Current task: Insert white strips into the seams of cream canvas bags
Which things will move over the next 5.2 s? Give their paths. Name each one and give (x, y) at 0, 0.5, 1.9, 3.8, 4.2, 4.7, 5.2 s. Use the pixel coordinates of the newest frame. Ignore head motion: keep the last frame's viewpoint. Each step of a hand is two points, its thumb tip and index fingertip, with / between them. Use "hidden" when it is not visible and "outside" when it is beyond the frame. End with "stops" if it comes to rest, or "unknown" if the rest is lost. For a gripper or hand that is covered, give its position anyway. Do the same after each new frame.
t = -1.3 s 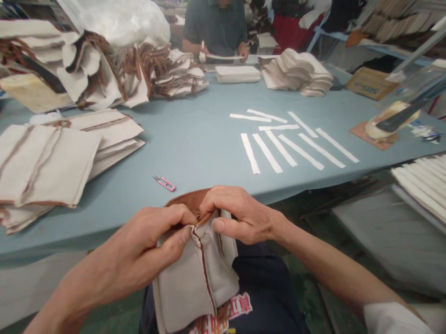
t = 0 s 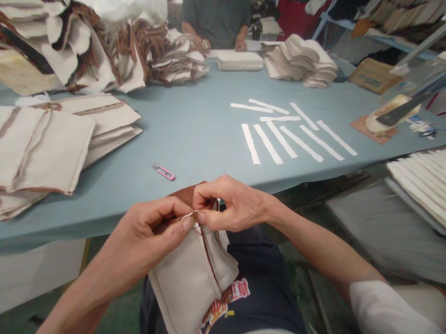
cream canvas bag with brown lining: (193, 264) (195, 269) (185, 262) (189, 260) (186, 261) (193, 261) (205, 244)
left hand: (198, 222)/(192, 234) (205, 223)/(179, 237) (178, 219)/(172, 234) (161, 237)/(170, 223) (168, 231)/(168, 243) (187, 221)/(172, 233) (193, 221)/(180, 240)
right hand: (197, 219)/(203, 217) (197, 214)/(201, 214) (181, 207)/(181, 210) (186, 234)/(192, 235) (191, 229)/(188, 235) (191, 235)/(193, 234) (201, 223)/(207, 232)

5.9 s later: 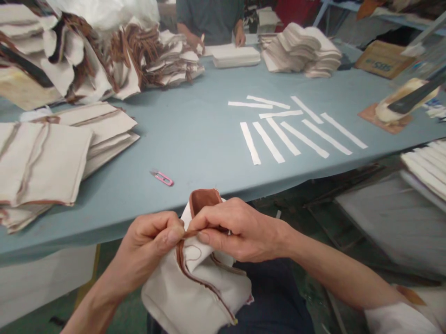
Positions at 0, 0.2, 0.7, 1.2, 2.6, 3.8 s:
cream canvas bag with brown lining: (197, 267) (198, 270) (191, 276) (195, 265) (187, 263) (194, 266)
left hand: (186, 223)/(161, 253) (187, 244)/(180, 270) (182, 241)/(182, 256) (153, 209)/(172, 240) (184, 236)/(174, 245) (181, 226)/(181, 239)
right hand: (197, 237)/(191, 243) (205, 248)/(197, 255) (175, 264)/(199, 245) (216, 186)/(235, 196) (176, 238)/(191, 233) (184, 225)/(189, 225)

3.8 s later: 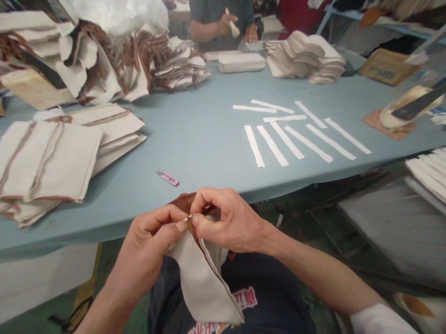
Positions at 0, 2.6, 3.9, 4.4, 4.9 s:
cream canvas bag with brown lining: (202, 263) (192, 228) (199, 256) (202, 251) (201, 250)
white strip: (254, 146) (216, 201) (218, 219) (202, 214) (197, 217)
left hand: (190, 224)/(188, 236) (186, 210)/(189, 216) (191, 212)/(187, 232) (192, 214)/(188, 239) (186, 220)/(203, 214)
right hand: (192, 223)/(198, 223) (206, 182)/(212, 186) (204, 212)/(209, 225) (202, 210)/(201, 203) (192, 211)/(202, 219)

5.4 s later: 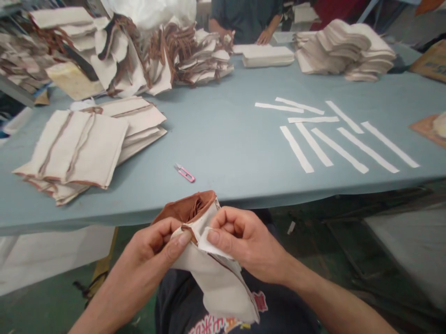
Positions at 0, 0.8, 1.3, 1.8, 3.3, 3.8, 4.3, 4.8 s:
cream canvas bag with brown lining: (208, 258) (233, 218) (223, 232) (216, 232) (215, 249) (217, 265) (211, 266) (212, 293)
white strip: (213, 244) (251, 216) (243, 214) (232, 217) (228, 256) (234, 282) (226, 279) (219, 309)
left hand: (192, 229)/(185, 248) (228, 206)/(233, 211) (218, 216)/(223, 221) (214, 220)/(213, 226) (215, 251)/(210, 255) (205, 249)/(203, 262) (193, 252)/(197, 258) (187, 246)/(181, 270)
right hand: (195, 239)/(214, 242) (237, 202)/(247, 213) (217, 206)/(228, 214) (207, 210)/(217, 216) (199, 245)/(218, 236) (200, 262)/(217, 250) (188, 246)/(207, 246) (161, 302)/(179, 240)

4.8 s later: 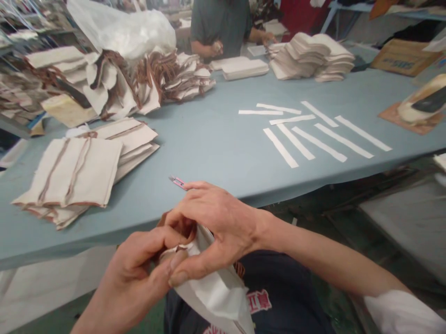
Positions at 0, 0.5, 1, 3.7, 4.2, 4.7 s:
cream canvas bag with brown lining: (209, 283) (201, 269) (199, 270) (198, 266) (198, 256) (207, 265)
white strip: (216, 295) (209, 281) (211, 279) (218, 281) (220, 282) (222, 291)
left hand: (184, 245)/(181, 268) (182, 243)/(185, 252) (192, 240)/(195, 254) (181, 252)/(189, 235) (193, 240)/(181, 265) (150, 240)/(185, 240)
right hand: (162, 292)/(176, 240) (187, 248)/(196, 245) (193, 229)/(196, 236) (206, 240)/(207, 243) (205, 249)/(209, 252) (201, 250)/(205, 258)

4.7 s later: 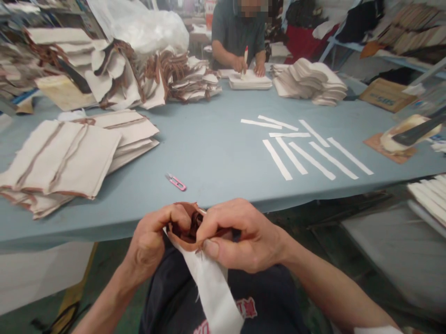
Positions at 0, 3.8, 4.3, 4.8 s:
cream canvas bag with brown lining: (206, 267) (143, 271) outside outside
white strip: (220, 295) (168, 214) hidden hidden
left hand: (153, 237)/(180, 241) (87, 292)/outside outside outside
right hand: (202, 252)/(204, 260) (193, 208)/(188, 210) (194, 202)/(202, 209) (193, 202)/(202, 208)

